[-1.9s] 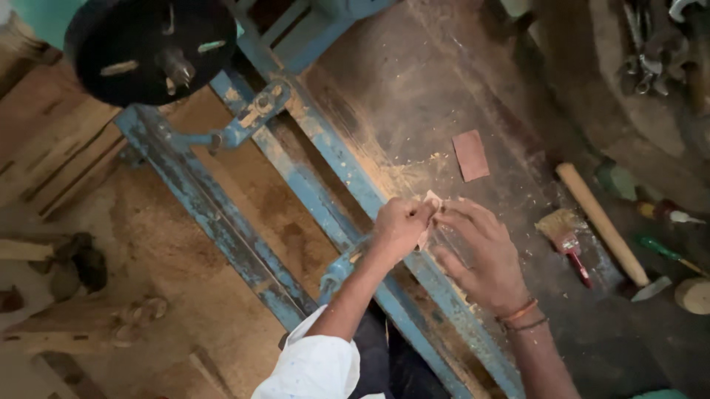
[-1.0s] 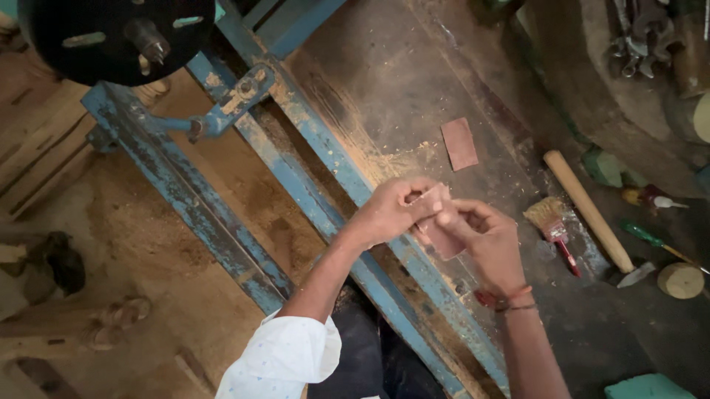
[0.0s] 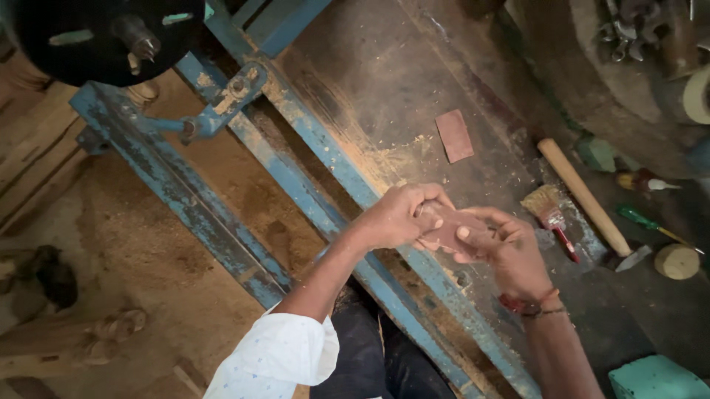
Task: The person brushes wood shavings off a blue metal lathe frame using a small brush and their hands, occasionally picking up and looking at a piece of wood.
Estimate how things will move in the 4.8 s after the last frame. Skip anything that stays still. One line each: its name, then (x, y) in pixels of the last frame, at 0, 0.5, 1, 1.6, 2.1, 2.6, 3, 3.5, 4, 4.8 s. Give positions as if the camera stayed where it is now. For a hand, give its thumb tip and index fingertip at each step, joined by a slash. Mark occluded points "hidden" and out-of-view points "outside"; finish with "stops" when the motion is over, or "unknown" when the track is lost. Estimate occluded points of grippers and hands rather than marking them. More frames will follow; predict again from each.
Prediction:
reddish-brown sandpaper piece: (453, 229) (450, 224) (455, 242) (442, 227) (359, 192) hidden hidden hidden hidden hidden
left hand: (444, 218)/(451, 212) (439, 219)/(451, 205) (436, 236)/(453, 218) (413, 223)/(431, 201) (329, 190)/(345, 167) (35, 106)/(39, 80) (53, 100)/(46, 81) (65, 105)/(65, 96) (73, 109)/(68, 97) (83, 109)/(83, 101)
right hand: (461, 230)/(457, 216) (467, 225)/(464, 216) (474, 242)/(468, 224) (467, 229)/(455, 207) (388, 186)/(377, 170) (241, 111)/(223, 104) (225, 111)/(218, 107) (226, 121)/(230, 111) (246, 123)/(231, 110) (250, 120)/(248, 106)

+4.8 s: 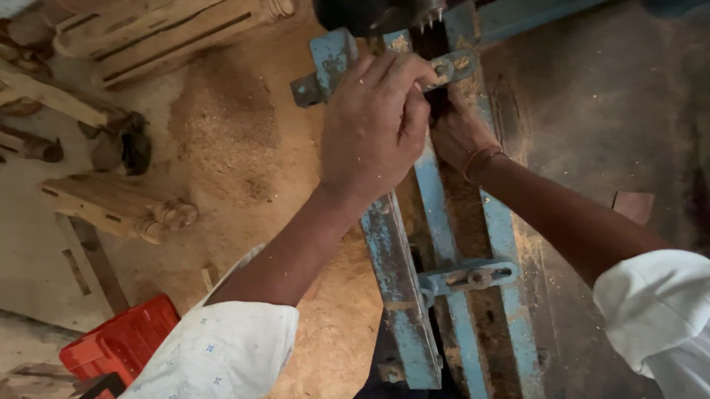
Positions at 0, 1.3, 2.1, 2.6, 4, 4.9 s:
left hand: (412, 88)/(420, 81) (420, 111)/(428, 102) (429, 106)/(430, 97) (414, 115)/(419, 111) (413, 97)/(420, 91) (414, 94)/(418, 89)
right hand: (441, 131)/(445, 115) (433, 130)/(436, 119) (479, 251)/(489, 244) (445, 155)/(444, 146) (424, 123)/(425, 103) (426, 125)/(425, 109)

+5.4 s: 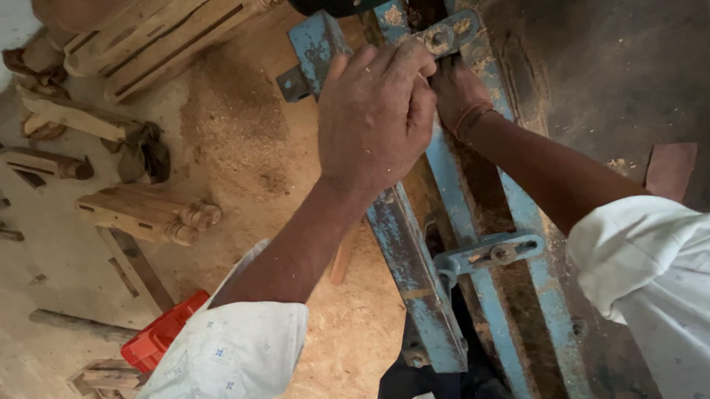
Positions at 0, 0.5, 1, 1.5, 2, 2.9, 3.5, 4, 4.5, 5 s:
left hand: (417, 74)/(423, 69) (416, 78)/(425, 69) (418, 76)/(425, 73) (424, 75)/(432, 71) (442, 86)/(447, 80) (443, 98)/(449, 90) (449, 95)/(454, 86) (435, 94)/(441, 90) (440, 89)/(451, 81) (448, 82)/(451, 85)
right hand: (438, 96)/(439, 79) (443, 95)/(446, 83) (441, 90)/(440, 72) (444, 97)/(448, 85) (502, 242)/(505, 236) (495, 228)/(491, 200) (488, 213)/(487, 193) (484, 169)/(499, 162) (491, 208)/(501, 210) (486, 247)/(488, 235)

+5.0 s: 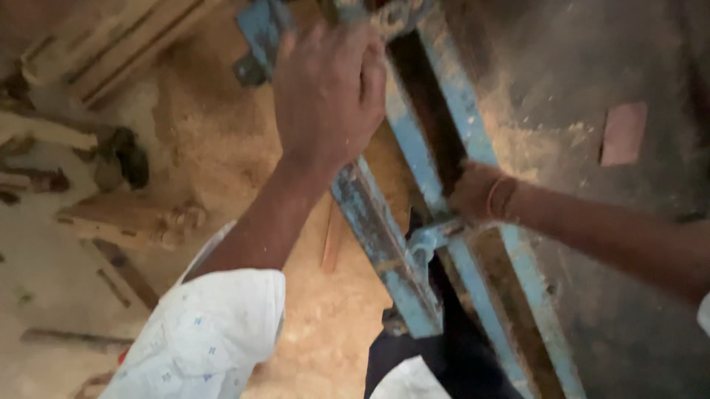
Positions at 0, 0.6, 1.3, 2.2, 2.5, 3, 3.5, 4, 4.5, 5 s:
reddish-brown sandpaper piece: hidden (544, 288) (515, 278) (505, 265) (507, 260) (505, 250) (511, 287) (514, 278) (505, 255) (528, 329)
left hand: (369, 47)/(374, 49) (397, 39)/(399, 41) (429, 69)/(439, 69) (468, 229)/(467, 206) (480, 228)/(469, 220) (480, 212)/(478, 207) (481, 229)/(475, 217) (452, 184)/(457, 176) (456, 182)/(460, 181) (460, 226)/(453, 208)
right hand: (463, 215)/(464, 203) (565, 312)/(560, 298) (524, 296)/(531, 290) (509, 282)/(510, 277) (508, 271)/(508, 267) (507, 247)/(502, 257) (513, 290)/(511, 302) (520, 294)/(519, 298) (512, 250)/(511, 254) (531, 344)/(539, 343)

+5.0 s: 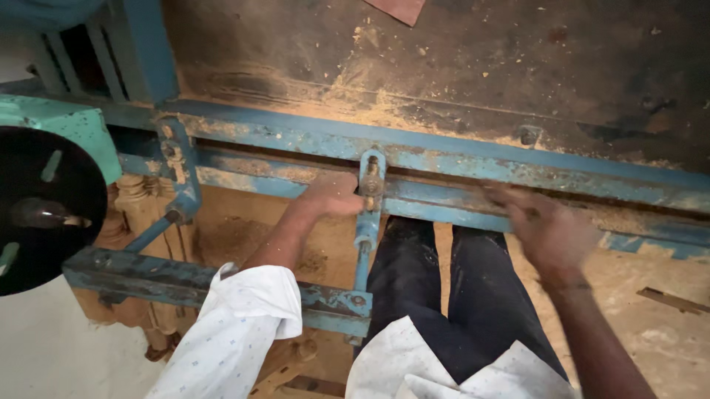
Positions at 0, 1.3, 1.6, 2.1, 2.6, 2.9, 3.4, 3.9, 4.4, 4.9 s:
reddish-brown sandpaper piece: (488, 196) (453, 183) (548, 221) (703, 288) outside outside (706, 227) (601, 207) (538, 197) (536, 197)
left hand: (356, 204)/(350, 193) (340, 191)/(342, 181) (355, 197)/(345, 192) (662, 276)/(660, 263) (670, 259)/(664, 237) (547, 215)/(543, 194) (494, 188)/(459, 178) (500, 193)/(467, 190) (504, 194)/(478, 192) (511, 197)/(501, 193)
right hand: (503, 204)/(511, 194) (449, 183)/(455, 182) (565, 241)/(579, 232) outside outside outside outside (625, 211)/(619, 201) (557, 202)/(549, 189) (555, 200)/(545, 189)

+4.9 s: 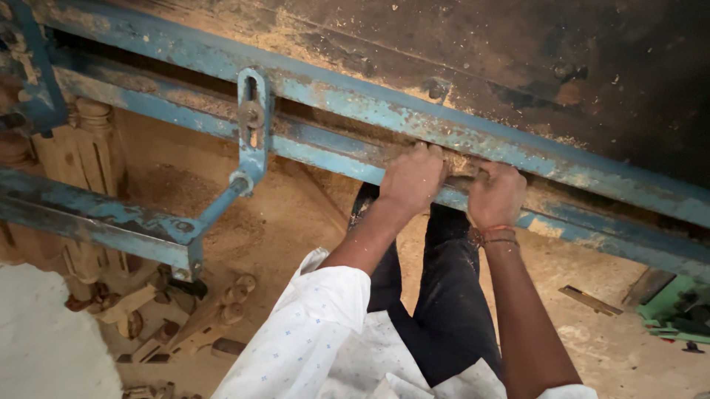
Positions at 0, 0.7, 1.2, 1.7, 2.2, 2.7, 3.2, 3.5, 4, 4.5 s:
reddish-brown sandpaper piece: (466, 168) (469, 177) (312, 192) (595, 229) (556, 209) (477, 179) (436, 169) (432, 161) (403, 166) (416, 196)
left hand: (439, 165)/(431, 161) (448, 175)/(437, 149) (305, 208)/(270, 178) (419, 163)/(394, 157) (417, 160)/(392, 163) (419, 162)/(400, 166) (407, 173)/(404, 177) (407, 170)/(403, 168) (378, 175)/(365, 148) (336, 197)/(312, 163)
right hand: (484, 173)/(476, 160) (487, 182)/(480, 173) (349, 214)/(343, 201) (636, 241)/(620, 236) (587, 215)/(575, 209) (508, 188)/(496, 178) (461, 172)/(449, 164) (455, 165)/(443, 155) (435, 176)/(418, 165) (455, 231)/(445, 215)

